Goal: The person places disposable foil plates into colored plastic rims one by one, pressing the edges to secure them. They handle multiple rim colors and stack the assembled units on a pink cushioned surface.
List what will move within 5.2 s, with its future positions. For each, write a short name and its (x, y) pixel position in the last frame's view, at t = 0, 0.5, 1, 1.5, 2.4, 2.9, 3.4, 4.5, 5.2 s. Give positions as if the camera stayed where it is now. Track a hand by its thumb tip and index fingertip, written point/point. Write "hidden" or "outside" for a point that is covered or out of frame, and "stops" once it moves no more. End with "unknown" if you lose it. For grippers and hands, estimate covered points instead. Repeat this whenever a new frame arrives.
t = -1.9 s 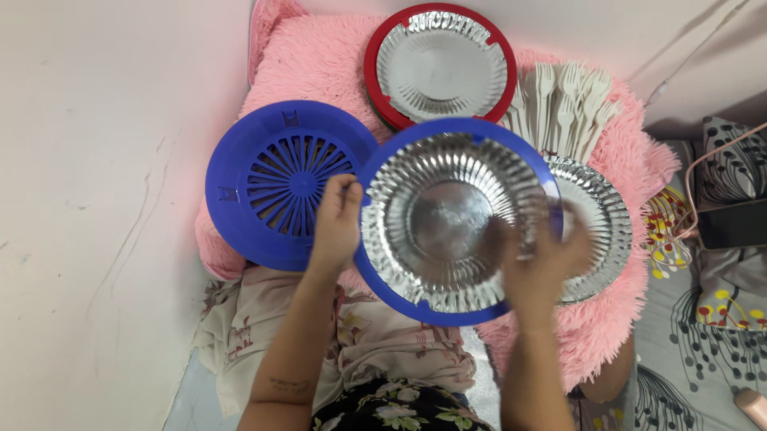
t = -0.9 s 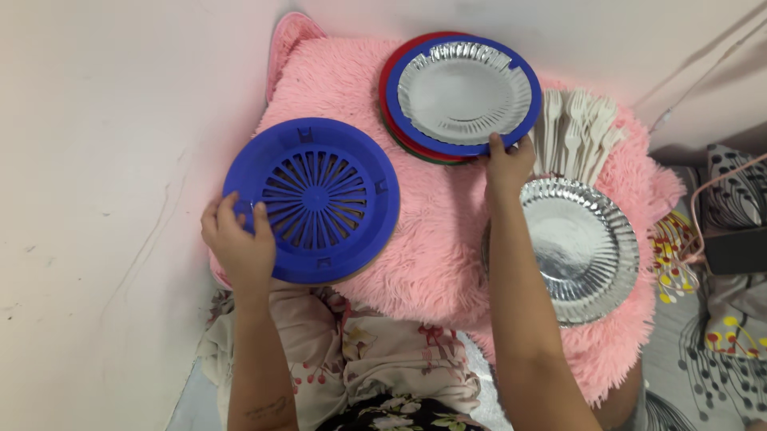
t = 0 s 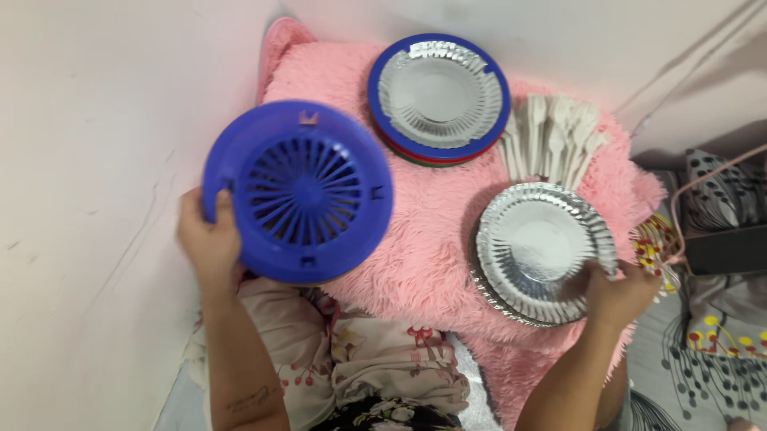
blue plastic plate holder: (301, 192) (396, 215) (460, 222) (468, 218) (447, 246) (457, 257) (479, 254) (468, 242) (460, 268)
silver foil plate: (545, 248) (527, 222) (460, 235) (465, 230) (443, 251) (450, 264) (479, 259) (462, 245) (463, 279)
left hand: (222, 190)/(211, 188) (316, 199)/(324, 193) (363, 214)/(376, 208) (371, 219)/(378, 209) (380, 205)/(364, 170) (409, 208)/(411, 205) (398, 211)/(406, 213) (379, 216)/(387, 208) (434, 219)/(433, 206)
right hand: (592, 266)/(622, 266) (612, 257)/(637, 245) (538, 243)/(551, 230) (545, 250)/(558, 239) (522, 237)/(546, 211) (520, 228)/(530, 203) (397, 243)/(420, 211) (520, 237)/(560, 213) (503, 228)/(503, 199)

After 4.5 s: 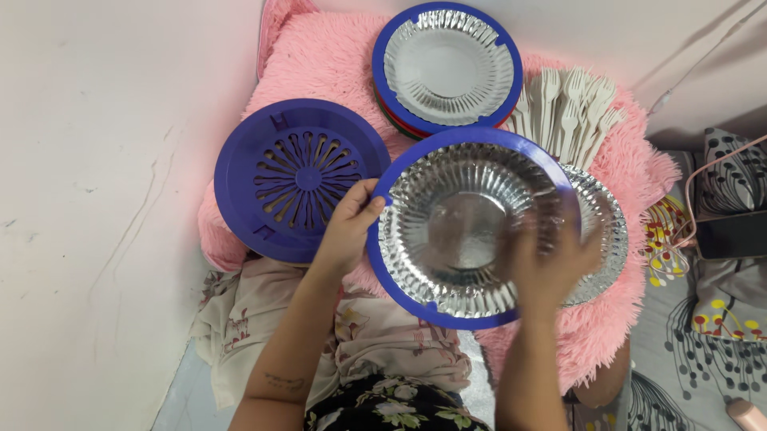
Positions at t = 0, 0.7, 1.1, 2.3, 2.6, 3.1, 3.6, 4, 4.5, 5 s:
blue plastic plate holder: (473, 227) (465, 254) (492, 227) (490, 224) (497, 220) (493, 211) (473, 260) (478, 245) (500, 244) (501, 241)
silver foil plate: (470, 230) (465, 259) (495, 227) (492, 226) (498, 223) (493, 211) (472, 262) (477, 248) (500, 246) (501, 242)
left hand: (382, 199)/(391, 191) (440, 203)/(439, 190) (416, 200)/(417, 205) (408, 209)/(418, 205) (409, 210)/(421, 205) (398, 212)/(407, 198) (431, 214)/(429, 202) (413, 205)/(421, 206) (415, 207)/(427, 203) (415, 213)/(427, 205)
right hand: (529, 223)/(572, 198) (510, 213)/(511, 183) (416, 228)/(436, 195) (415, 235)/(427, 203) (413, 235)/(422, 205) (534, 227)/(591, 202) (538, 222)/(554, 181) (539, 205)/(550, 167) (415, 233)/(446, 194) (417, 242)/(439, 198)

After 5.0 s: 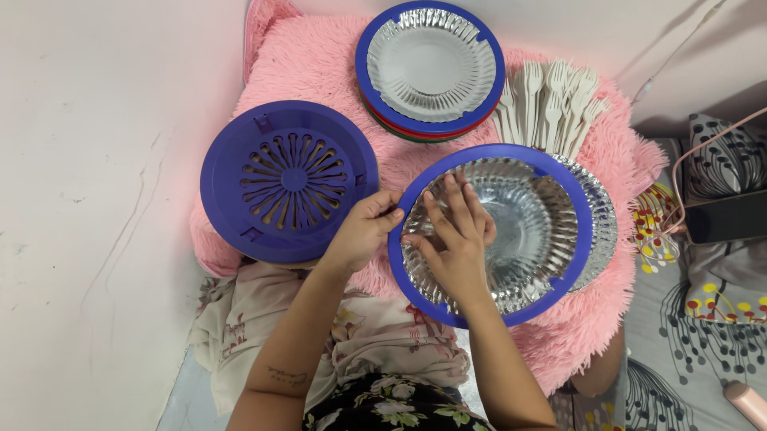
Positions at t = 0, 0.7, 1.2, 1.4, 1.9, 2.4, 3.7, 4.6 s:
blue plastic plate holder: (490, 236) (492, 232) (481, 232) (486, 230) (492, 227) (457, 229) (420, 200) (431, 60)
silver foil plate: (490, 237) (492, 235) (482, 234) (487, 232) (493, 230) (455, 230) (423, 200) (432, 57)
left hand: (403, 212)/(416, 203) (401, 215)/(416, 203) (397, 215)/(409, 206) (397, 219)/(412, 212) (399, 218)/(409, 210) (364, 213)/(372, 200) (338, 195)/(320, 164) (235, 201)/(202, 197)
right hand: (407, 240)/(426, 195) (407, 240)/(420, 203) (401, 241)/(415, 200) (405, 243)/(416, 203) (410, 244)/(418, 210) (532, 221)/(572, 195) (515, 197)/(517, 178) (565, 179)/(588, 166)

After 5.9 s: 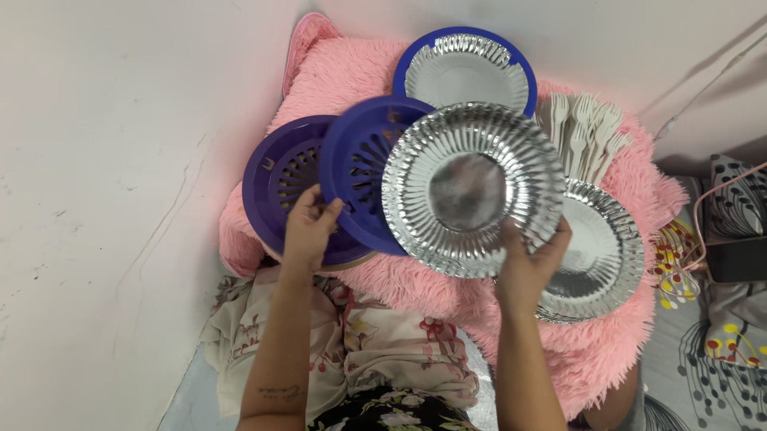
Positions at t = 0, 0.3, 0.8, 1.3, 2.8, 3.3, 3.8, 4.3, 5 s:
dark indigo plastic plate holder: (401, 176) (432, 210) (443, 176) (473, 217) (522, 255) (495, 240) (485, 280) (512, 255) (521, 245)
silver foil plate: (472, 189) (454, 182) (463, 201) (485, 215) (541, 248) (512, 229) (504, 268) (528, 245) (541, 231)
left hand: (340, 200)/(335, 185) (357, 203)/(354, 200) (372, 194)/(373, 191) (381, 211)/(381, 209) (435, 219)/(450, 217) (418, 212)/(413, 211) (453, 218)/(455, 207) (439, 206)/(435, 216) (430, 212)/(436, 213)
right hand: (513, 222)/(546, 207) (485, 218)/(528, 205) (495, 243)/(516, 242) (522, 244)/(577, 217) (433, 247)/(453, 215) (494, 247)/(512, 215) (546, 243)/(551, 211) (467, 235)/(483, 210) (448, 257)/(455, 225)

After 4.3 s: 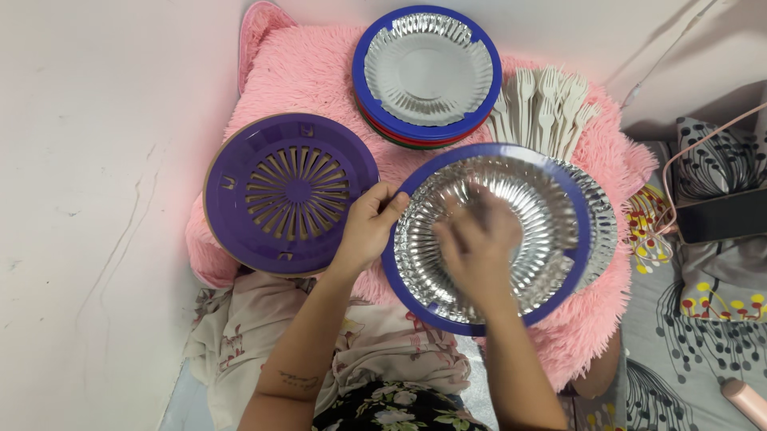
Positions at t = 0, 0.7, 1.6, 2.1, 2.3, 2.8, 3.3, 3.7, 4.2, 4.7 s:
dark indigo plastic plate holder: (485, 239) (493, 229) (470, 240) (473, 242) (470, 240) (477, 242) (478, 228) (477, 241) (473, 285) (484, 261)
silver foil plate: (485, 239) (492, 227) (466, 240) (469, 243) (470, 237) (478, 243) (481, 233) (475, 247) (469, 289) (483, 264)
left hand: (407, 196)/(404, 207) (397, 204)/(405, 205) (377, 198)/(396, 196) (386, 207)/(397, 204) (390, 210)/(398, 207) (398, 221)/(405, 210) (395, 225)/(407, 212) (390, 241)/(395, 227) (432, 242)/(436, 225) (436, 228)/(437, 210)
right hand: (436, 225)/(448, 198) (420, 249)/(423, 215) (546, 224)/(559, 203) (547, 221)/(569, 196) (524, 218)/(565, 195) (412, 248)/(418, 212) (414, 245)/(414, 213) (496, 206)/(545, 178) (470, 234)/(484, 191) (432, 230)/(416, 184)

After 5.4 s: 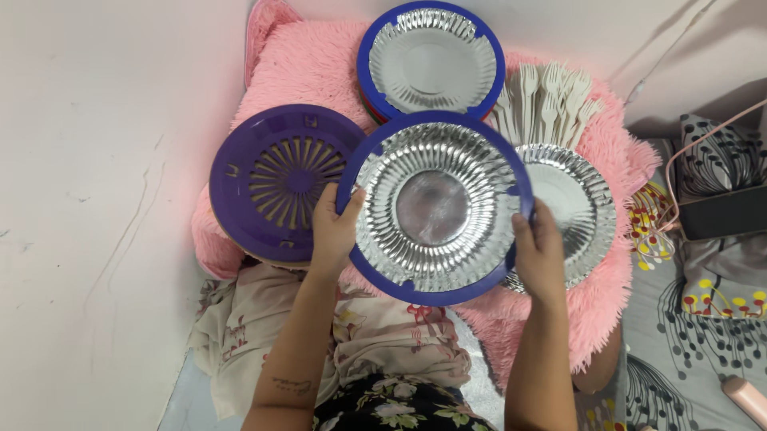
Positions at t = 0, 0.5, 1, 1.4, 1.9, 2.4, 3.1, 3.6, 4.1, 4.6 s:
dark indigo plastic plate holder: (434, 208) (541, 43) (431, 57) stops
silver foil plate: (434, 207) (543, 39) (431, 52) (429, 58) stops
purple plastic plate holder: (297, 182) (297, 182) (300, 179) (291, 182) (307, 175) (376, 200) (430, 247) (439, 246) (435, 241) (469, 233)
silver foil plate: (550, 215) (550, 215) (550, 215) (550, 215) (552, 209) (495, 195) (435, 251) (450, 255) (445, 255) (475, 242)
left hand: (362, 191)/(362, 192) (232, 187)/(214, 180) (247, 209)/(210, 196) (227, 208)/(202, 202) (234, 188)/(230, 177) (286, 186)/(292, 163) (364, 199)/(371, 202) (371, 196)/(375, 200) (373, 197)/(379, 212) (387, 204)/(394, 209)
right hand: (516, 216)/(517, 197) (580, 116)/(594, 109) (467, 90)/(487, 86) (543, 129)/(567, 113) (604, 225)/(621, 219) (547, 198)/(553, 190) (486, 215)/(489, 182) (502, 221)/(498, 187) (455, 232)/(463, 209) (393, 255)/(401, 220)

